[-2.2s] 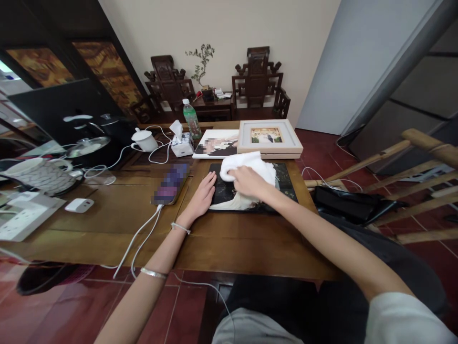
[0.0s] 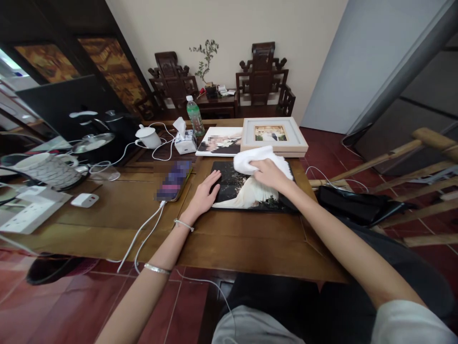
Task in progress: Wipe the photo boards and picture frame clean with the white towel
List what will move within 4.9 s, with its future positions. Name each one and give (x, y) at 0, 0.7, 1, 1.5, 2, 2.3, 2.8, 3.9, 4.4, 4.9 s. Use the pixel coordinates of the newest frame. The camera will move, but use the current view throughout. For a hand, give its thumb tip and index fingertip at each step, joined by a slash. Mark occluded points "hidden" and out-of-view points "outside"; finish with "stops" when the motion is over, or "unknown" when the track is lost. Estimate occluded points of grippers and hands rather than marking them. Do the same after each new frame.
white towel: (262, 162) (288, 201) (280, 172) (285, 193) (278, 173) (275, 159) (288, 209) (274, 201) (261, 170) (260, 167)
right hand: (259, 171)/(248, 171) (295, 230)/(274, 226) (284, 187)/(266, 183) (292, 219)/(273, 214) (281, 190)/(266, 188) (275, 167)/(266, 167) (299, 236)/(278, 232) (280, 227)/(259, 224) (262, 183)/(248, 182) (258, 180)/(244, 177)

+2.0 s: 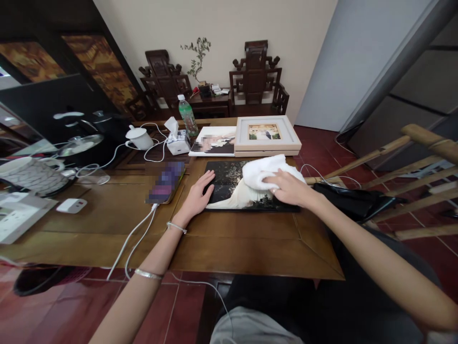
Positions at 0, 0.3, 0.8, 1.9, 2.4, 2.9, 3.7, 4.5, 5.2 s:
white towel: (272, 172) (269, 158) (282, 208) (268, 200) (255, 169) (253, 167) (245, 164) (246, 212) (233, 183)
left hand: (215, 185)/(218, 175) (215, 185)/(218, 175) (215, 185)/(218, 175) (214, 185)/(218, 175) (214, 184)/(217, 175) (214, 184)/(218, 175) (214, 185)/(217, 174) (213, 184)/(218, 173) (203, 177)/(211, 165)
right hand: (275, 189)/(261, 187) (269, 165)/(260, 166) (294, 235)/(273, 232) (275, 227)/(254, 224) (256, 182)/(242, 181) (252, 179)/(238, 176) (242, 175)/(229, 173) (245, 241)/(226, 238) (227, 201)/(212, 199)

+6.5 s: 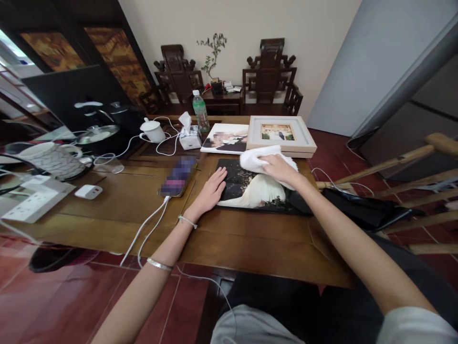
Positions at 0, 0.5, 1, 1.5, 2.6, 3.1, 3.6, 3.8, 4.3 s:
white towel: (267, 161) (296, 202) (284, 169) (283, 168) (278, 159) (289, 213) (273, 171) (269, 160) (275, 185)
right hand: (265, 166)/(255, 167) (302, 228)/(283, 222) (290, 180)/(275, 178) (292, 179)/(276, 175) (281, 165)/(271, 167) (295, 241)/(270, 235) (276, 182)/(263, 184) (270, 163)/(261, 165) (273, 204)/(255, 199)

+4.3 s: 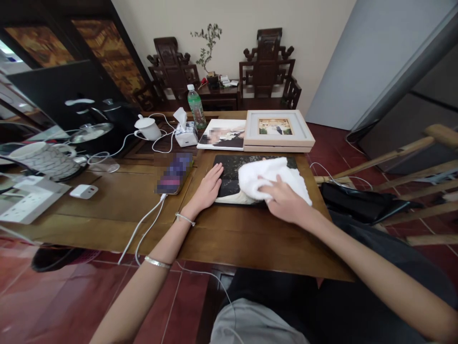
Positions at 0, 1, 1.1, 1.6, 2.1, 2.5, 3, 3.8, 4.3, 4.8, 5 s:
white towel: (272, 181) (256, 152) (257, 152) (261, 203) (252, 169) (248, 153) (253, 199) (254, 156) (245, 190) (258, 160) (235, 154)
right hand: (271, 199)/(253, 195) (253, 154)/(244, 158) (253, 157)/(243, 160) (257, 234)/(240, 228) (246, 181)/(233, 178) (240, 157)/(233, 159) (246, 229)/(231, 224) (243, 164)/(235, 162) (245, 215)/(230, 216) (251, 170)/(239, 169) (224, 160)/(217, 161)

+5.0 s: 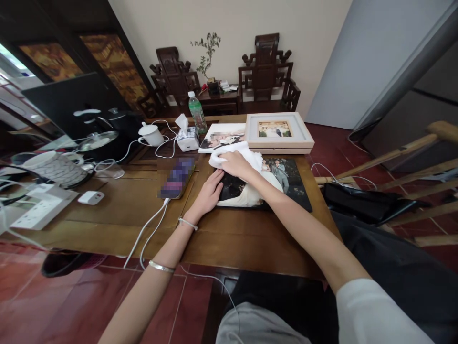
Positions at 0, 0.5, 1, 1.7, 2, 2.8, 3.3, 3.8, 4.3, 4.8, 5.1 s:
white towel: (235, 157) (277, 157) (296, 211) (277, 159) (277, 156) (282, 191) (268, 156) (275, 195) (265, 183) (258, 155) (261, 183)
right hand: (224, 163)/(218, 165) (276, 166)/(264, 166) (302, 240)/(281, 238) (280, 163)/(272, 166) (279, 162)/(270, 164) (284, 209)/(267, 209) (270, 158)/(265, 161) (274, 219)/(257, 215) (265, 199)/(251, 201) (253, 159)/(245, 162) (254, 202)/(241, 198)

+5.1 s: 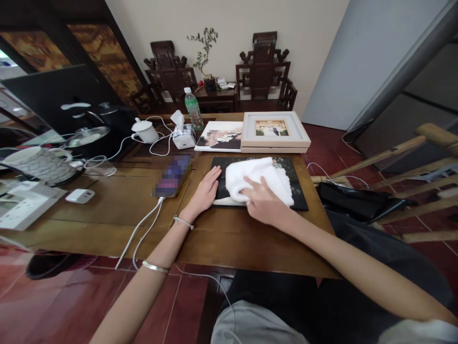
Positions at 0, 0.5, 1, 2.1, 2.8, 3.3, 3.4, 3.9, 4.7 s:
white towel: (258, 182) (255, 194) (247, 154) (279, 171) (268, 199) (249, 159) (237, 157) (274, 156) (287, 190)
right hand: (251, 201)/(238, 197) (252, 214)/(237, 212) (238, 156)/(234, 160) (271, 182)/(260, 182) (270, 223)/(252, 223) (242, 167)/(232, 167) (229, 163)/(220, 164) (274, 165)/(263, 165) (291, 210)/(274, 208)

